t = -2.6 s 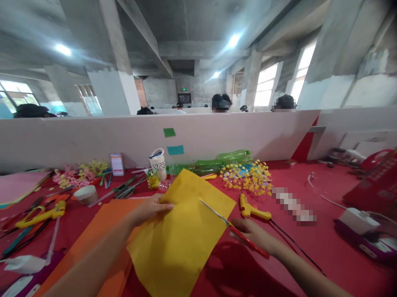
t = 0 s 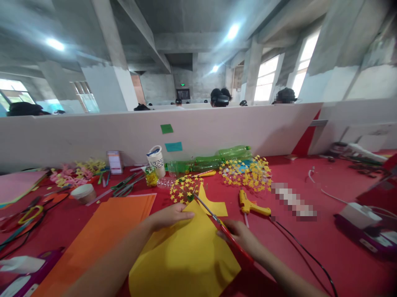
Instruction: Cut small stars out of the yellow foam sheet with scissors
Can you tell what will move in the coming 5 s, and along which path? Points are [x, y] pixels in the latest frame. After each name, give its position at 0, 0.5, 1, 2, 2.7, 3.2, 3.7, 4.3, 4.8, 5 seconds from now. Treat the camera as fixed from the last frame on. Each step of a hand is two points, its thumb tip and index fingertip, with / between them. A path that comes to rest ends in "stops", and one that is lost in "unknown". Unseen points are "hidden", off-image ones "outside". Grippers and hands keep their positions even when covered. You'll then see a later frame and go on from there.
red and yellow scissors: [220, 224] [227, 214] [226, 192] [219, 206] [215, 207] [216, 209] [212, 207] [221, 209] [208, 173] [205, 175]
large yellow foam sheet: [183, 257] [150, 242] [123, 229] stops
yellow foam strip: [211, 204] [211, 204] [211, 204] [197, 251] [195, 264] [196, 245] [189, 258] [188, 256] [178, 249] [182, 241]
right hand: [219, 233]/[223, 237] [222, 222]/[231, 226] [221, 203]/[227, 203] [215, 219]/[220, 212] [216, 219]/[218, 212] [215, 222]/[217, 213] [212, 220]/[216, 214] [214, 215]/[219, 216] [206, 181]/[210, 180] [206, 184]/[208, 183]

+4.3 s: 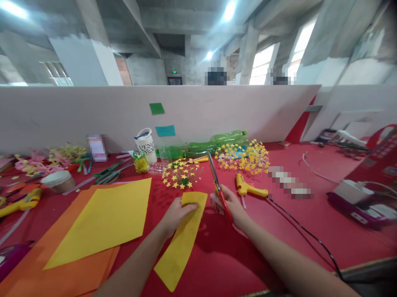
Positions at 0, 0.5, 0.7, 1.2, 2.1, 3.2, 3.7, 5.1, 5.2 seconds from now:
red and yellow scissors: [218, 189] [204, 156] [200, 159] [203, 157] [212, 156] [208, 197] stops
yellow foam strip: [183, 239] [173, 234] [177, 226] [189, 207] [179, 218] [170, 219] [168, 218] [158, 221] [156, 221]
left hand: [199, 205]/[200, 204] [189, 199]/[191, 197] [189, 195]/[189, 191] [199, 183]/[200, 180] [188, 186]/[191, 187] [180, 184]/[180, 184] [179, 183]/[180, 183] [177, 185]/[178, 188] [176, 186]/[178, 188]
right hand: [211, 196]/[217, 197] [201, 164]/[206, 163] [201, 168]/[203, 166] [205, 165]/[207, 163] [209, 166]/[212, 166] [204, 200]/[212, 213] [202, 202]/[211, 213] [206, 203]/[215, 215] [206, 205]/[216, 216]

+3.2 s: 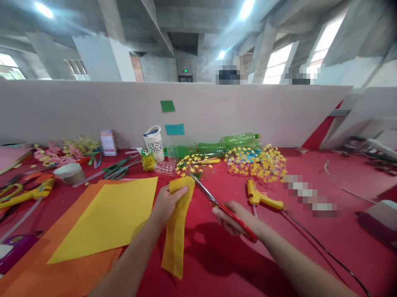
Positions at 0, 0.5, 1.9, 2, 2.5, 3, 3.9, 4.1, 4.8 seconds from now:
yellow foam strip: [176, 226] [174, 225] [163, 227] [161, 228] [160, 227] stops
left hand: [188, 188]/[189, 188] [187, 187]/[188, 187] [185, 189]/[186, 192] [184, 190]/[186, 192] [184, 191]/[187, 191] [184, 191]/[187, 192] [185, 191]/[186, 193] [184, 192]/[186, 193] [183, 194]/[184, 195]
right hand: [214, 209]/[222, 224] [212, 211]/[221, 224] [216, 213]/[225, 227] [216, 214]/[225, 227] [214, 216]/[224, 229] [216, 214]/[224, 230] [215, 213]/[225, 231] [216, 215]/[228, 231] [217, 216]/[231, 228]

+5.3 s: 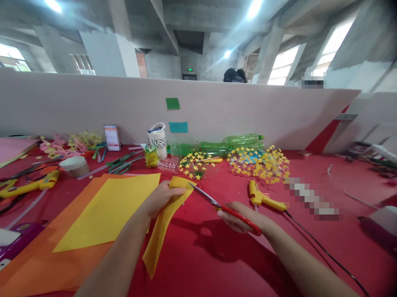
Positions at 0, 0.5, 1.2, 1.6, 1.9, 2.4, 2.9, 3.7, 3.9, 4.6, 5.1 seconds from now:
yellow foam strip: [161, 223] [187, 220] [202, 222] [200, 222] [197, 223] [177, 216] [172, 218] [172, 219] [171, 219] [166, 221] [191, 204]
left hand: [187, 190]/[188, 191] [189, 183]/[190, 183] [190, 185]/[192, 182] [190, 185]/[192, 183] [190, 184]/[192, 183] [185, 181]/[187, 180] [186, 182]/[187, 182] [186, 183]/[187, 183] [186, 183]/[187, 183] [186, 186]/[188, 185] [217, 209]/[219, 226]
right hand: [220, 215]/[234, 226] [215, 210]/[222, 225] [212, 211]/[218, 232] [212, 210]/[220, 230] [211, 209]/[220, 227] [212, 208]/[228, 229] [213, 210]/[221, 226] [213, 209]/[221, 224] [213, 209]/[221, 225] [219, 210]/[232, 225] [219, 206]/[227, 224]

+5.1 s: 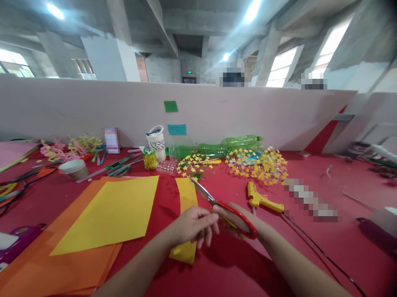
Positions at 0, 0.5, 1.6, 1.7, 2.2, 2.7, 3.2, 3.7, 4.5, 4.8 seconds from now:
yellow foam strip: [188, 206] [166, 184] [154, 184] [154, 185] [157, 184] [158, 182] [164, 177] stops
left hand: [214, 211]/[215, 228] [193, 191]/[196, 196] [183, 183]/[186, 193] stops
right hand: [217, 208]/[224, 227] [219, 209]/[228, 228] [211, 214]/[221, 228] [211, 215]/[221, 228] [211, 214]/[220, 228] [213, 214]/[224, 229] [213, 215]/[225, 231] [213, 215]/[222, 231] [213, 214]/[225, 233] [214, 215]/[229, 234]

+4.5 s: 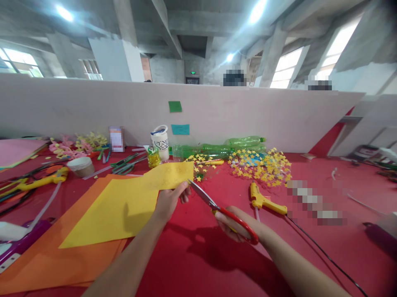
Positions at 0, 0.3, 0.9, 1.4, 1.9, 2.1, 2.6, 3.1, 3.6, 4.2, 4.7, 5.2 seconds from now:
yellow foam strip: [167, 176] [169, 175] [168, 176] [168, 180] [166, 185] [166, 185] [166, 184] [166, 184] [166, 184] [172, 175] [167, 174] [183, 173]
left hand: [186, 183]/[188, 191] [187, 185]/[190, 191] [186, 185]/[190, 192] [184, 183]/[188, 192] [188, 185]/[191, 193] [188, 185]/[192, 193] [188, 185]/[192, 193] [189, 185]/[192, 194] [188, 184]/[193, 193] [178, 181]/[177, 182] [179, 185]/[175, 186] [180, 180]/[178, 164]
right hand: [217, 214]/[228, 233] [217, 214]/[232, 234] [217, 215]/[234, 234] [214, 215]/[225, 232] [212, 217]/[219, 235] [212, 216]/[216, 234] [212, 216]/[217, 232] [212, 215]/[216, 232] [211, 214]/[217, 232] [211, 216]/[224, 236] [212, 221]/[226, 241] [211, 222]/[227, 242]

